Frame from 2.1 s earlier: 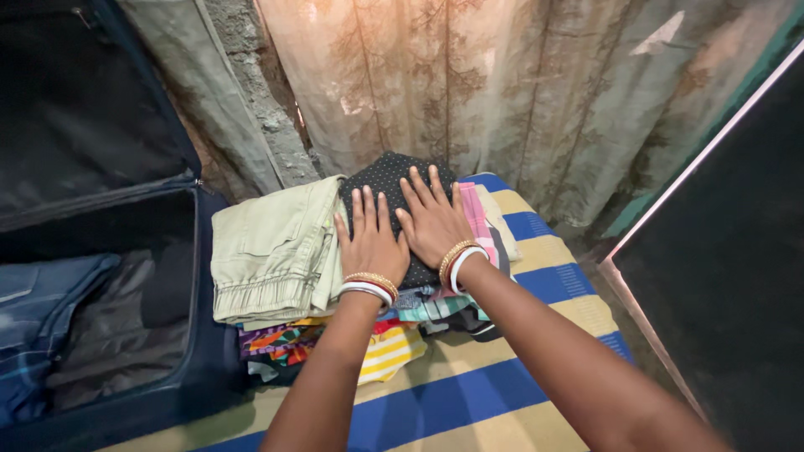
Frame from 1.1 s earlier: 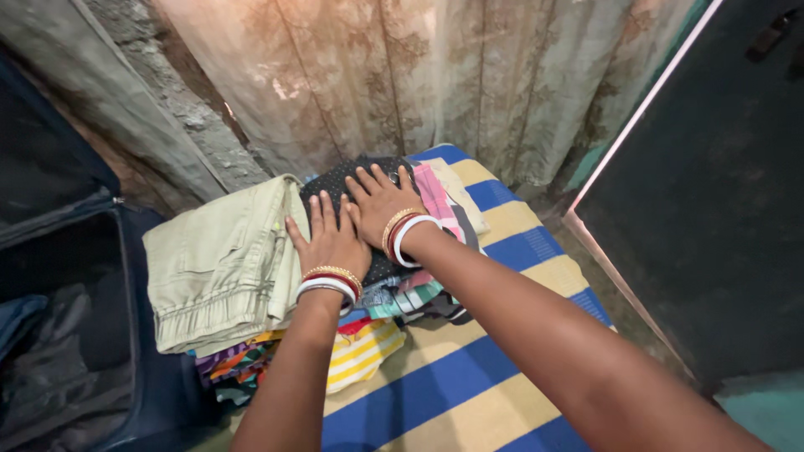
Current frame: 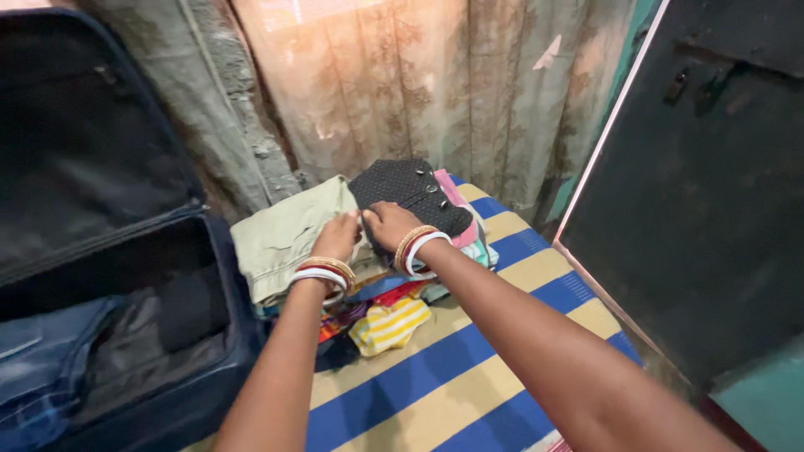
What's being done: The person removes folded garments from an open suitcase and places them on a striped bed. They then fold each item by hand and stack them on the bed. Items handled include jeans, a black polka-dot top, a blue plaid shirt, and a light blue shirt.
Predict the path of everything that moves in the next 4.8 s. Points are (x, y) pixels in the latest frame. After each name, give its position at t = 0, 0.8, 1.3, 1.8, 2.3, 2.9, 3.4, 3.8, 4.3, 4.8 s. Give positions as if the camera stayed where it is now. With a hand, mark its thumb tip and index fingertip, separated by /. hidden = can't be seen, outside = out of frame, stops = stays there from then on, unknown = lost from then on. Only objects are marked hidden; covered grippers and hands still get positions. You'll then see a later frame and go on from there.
blue denim shorts with white stitching: (44, 355) (44, 355) (44, 355) (44, 355) (44, 355) (44, 355) (44, 355) (74, 336) (66, 338) (39, 341)
left hand: (353, 210)/(360, 212) (137, 265)/(192, 266) (70, 305)/(131, 305) outside outside (4, 377)/outside (18, 398)/(1, 366) (14, 393)/(1, 365) outside outside
right hand: (365, 211)/(369, 212) (212, 262)/(226, 263) (150, 286)/(165, 300) (42, 311)/(62, 324) outside (61, 340)/(83, 347) (29, 405)/(34, 352) (29, 392)/(26, 348) (51, 367)/(47, 354) outside/(9, 342)

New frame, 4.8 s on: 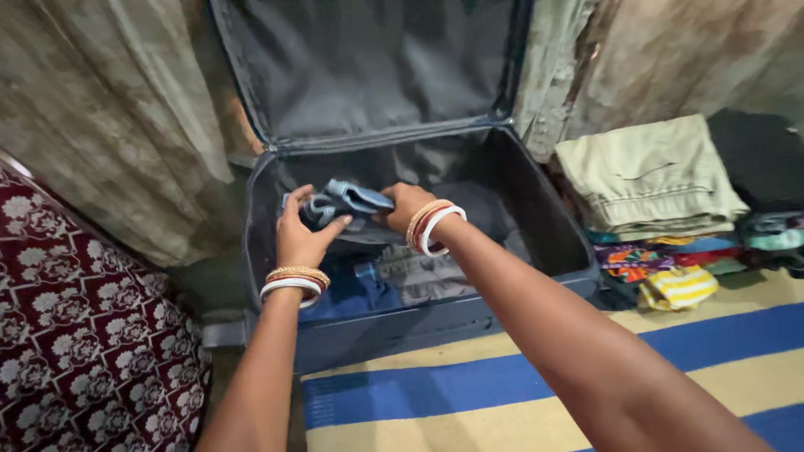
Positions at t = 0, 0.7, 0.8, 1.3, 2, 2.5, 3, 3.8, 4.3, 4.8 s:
blue denim shorts with white stitching: (348, 208) (418, 237) (451, 236) (678, 254) (757, 323) (671, 305) (687, 298) (739, 317) (713, 309) (750, 302)
left hand: (347, 222)/(311, 188) (371, 213)/(365, 233) (398, 214)/(396, 242) (655, 237)/(667, 250) (762, 237)/(731, 216) (616, 172)/(603, 172) (640, 172)/(628, 166) (711, 216)/(670, 197) (662, 193)/(636, 200) (676, 167)/(662, 180)
right hand: (378, 220)/(380, 201) (437, 163)/(456, 139) (474, 157)/(491, 138) (730, 133)/(742, 114) (757, 197)/(736, 177) (688, 222)/(691, 166) (725, 259)/(716, 217) (772, 218)/(780, 190) (785, 242)/(788, 202) outside

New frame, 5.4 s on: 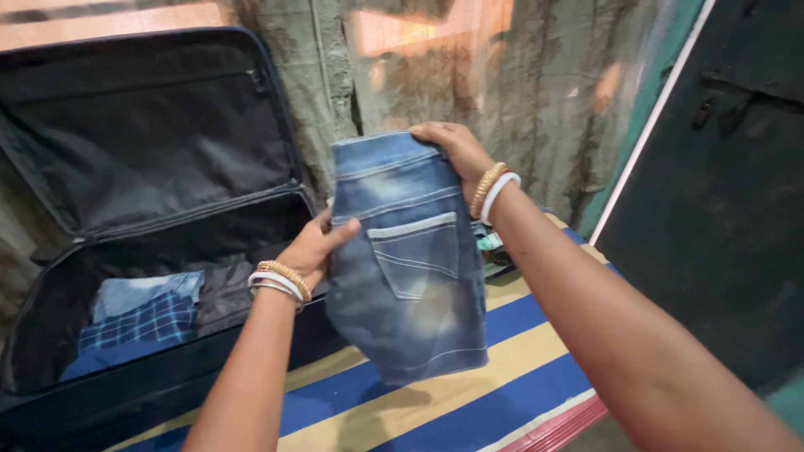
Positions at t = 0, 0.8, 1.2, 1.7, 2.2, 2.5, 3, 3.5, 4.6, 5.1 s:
blue denim shorts with white stitching: (408, 254) (384, 266) (397, 264) (393, 250) (391, 254) (382, 277) (378, 265) (376, 248) (358, 241) (363, 216)
left hand: (357, 222)/(359, 213) (304, 185)/(324, 204) (336, 235)/(338, 231) (352, 230)/(339, 198) (339, 247)/(319, 212) (380, 245)/(365, 216) (355, 221)/(335, 209) (323, 203)/(363, 201) (325, 210)/(330, 205) (386, 221)/(361, 188)
right hand: (414, 127)/(407, 135) (418, 204)/(411, 212) (420, 191)/(416, 199) (426, 211)/(454, 166) (399, 212)/(401, 196) (376, 221)/(375, 204) (406, 232)/(403, 226) (386, 179)/(373, 201) (377, 202)/(372, 197) (365, 189)/(368, 183)

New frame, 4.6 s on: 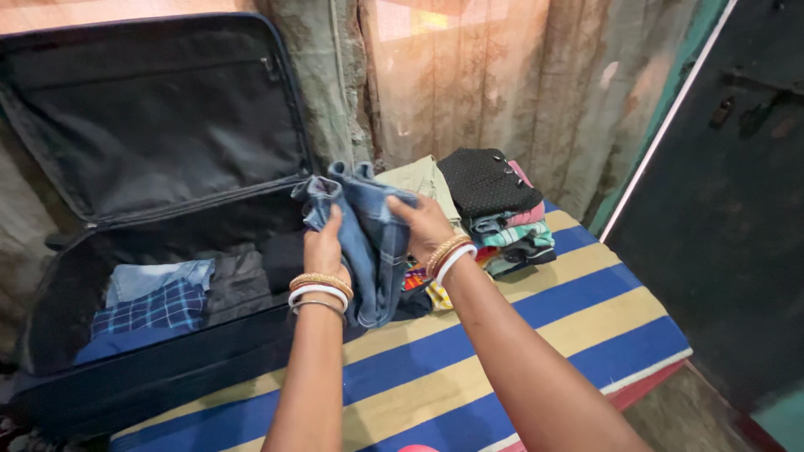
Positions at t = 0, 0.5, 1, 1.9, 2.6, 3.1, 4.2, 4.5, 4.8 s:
blue denim shorts with white stitching: (368, 239) (374, 213) (382, 233) (358, 212) (389, 233) (425, 204) (474, 182) stops
left hand: (336, 205)/(340, 200) (397, 220)/(372, 184) (369, 189)/(394, 190) (300, 214)/(313, 195) (316, 194)/(340, 195) (386, 177)/(389, 179) (450, 167)/(424, 161) (460, 164)/(435, 147) (469, 160)/(468, 139)
right hand: (389, 201)/(384, 194) (377, 186)/(380, 180) (391, 178)/(379, 186) (420, 187)/(397, 193) (428, 203)/(415, 204) (454, 176)/(445, 169) (497, 153)/(507, 152) (499, 154)/(513, 139) (467, 174)/(460, 152)

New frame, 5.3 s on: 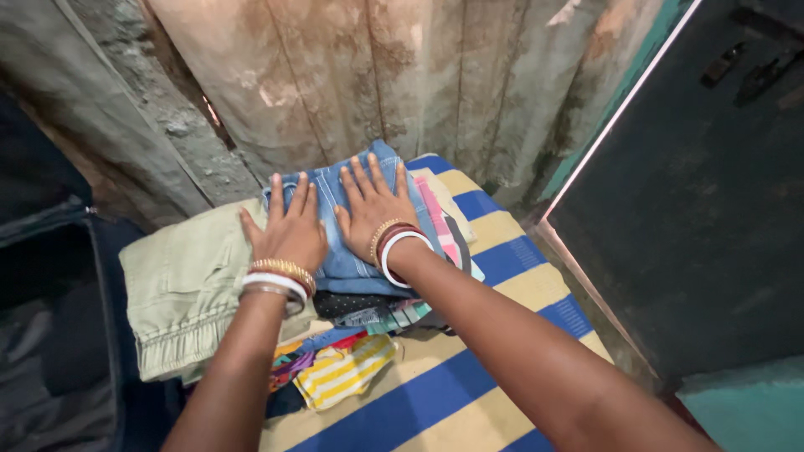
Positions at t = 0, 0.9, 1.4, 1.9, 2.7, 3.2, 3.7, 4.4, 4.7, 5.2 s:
left hand: (320, 225)/(311, 185) (348, 284)/(304, 202) (340, 297)/(308, 207) (347, 302)/(303, 206) (328, 314)/(290, 226) (253, 292)/(255, 272) outside/(52, 308) outside outside outside
right hand: (338, 209)/(347, 168) (340, 222)/(352, 175) (328, 246)/(336, 201) (326, 195)/(346, 159) (328, 254)/(353, 208) (253, 298)/(288, 277) (60, 331)/(97, 315) outside outside outside

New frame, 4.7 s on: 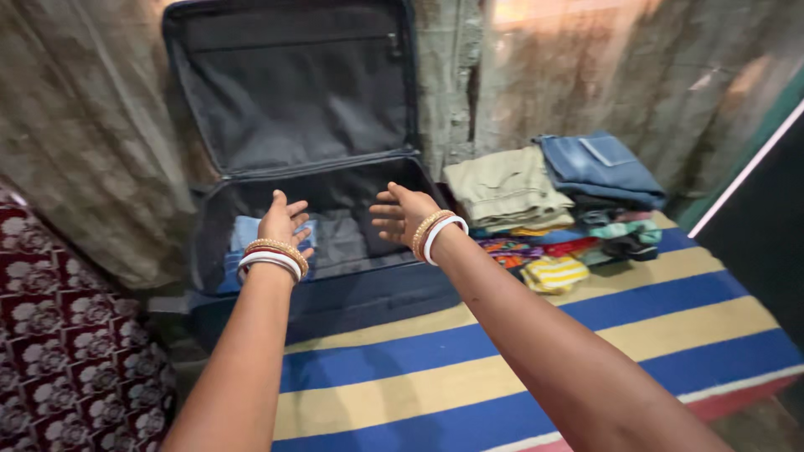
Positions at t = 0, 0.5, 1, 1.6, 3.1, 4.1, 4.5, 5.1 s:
light blue faded denim garment: (249, 234) (249, 234) (249, 234) (286, 235) (291, 183) (370, 245) (498, 239) (471, 227)
left hand: (277, 191)/(305, 202) (211, 205)/(245, 215) (226, 211)/(249, 221) (263, 233)/(265, 242) (277, 160)/(276, 165) (358, 233)/(368, 218) (492, 205)/(511, 206) (460, 199)/(455, 195)
right hand: (393, 187)/(380, 196) (326, 198)/(317, 210) (314, 210)/(307, 222) (317, 227)/(320, 232) (304, 204)/(314, 161) (372, 143)/(360, 164) (515, 158)/(484, 183) (515, 238)/(495, 199)

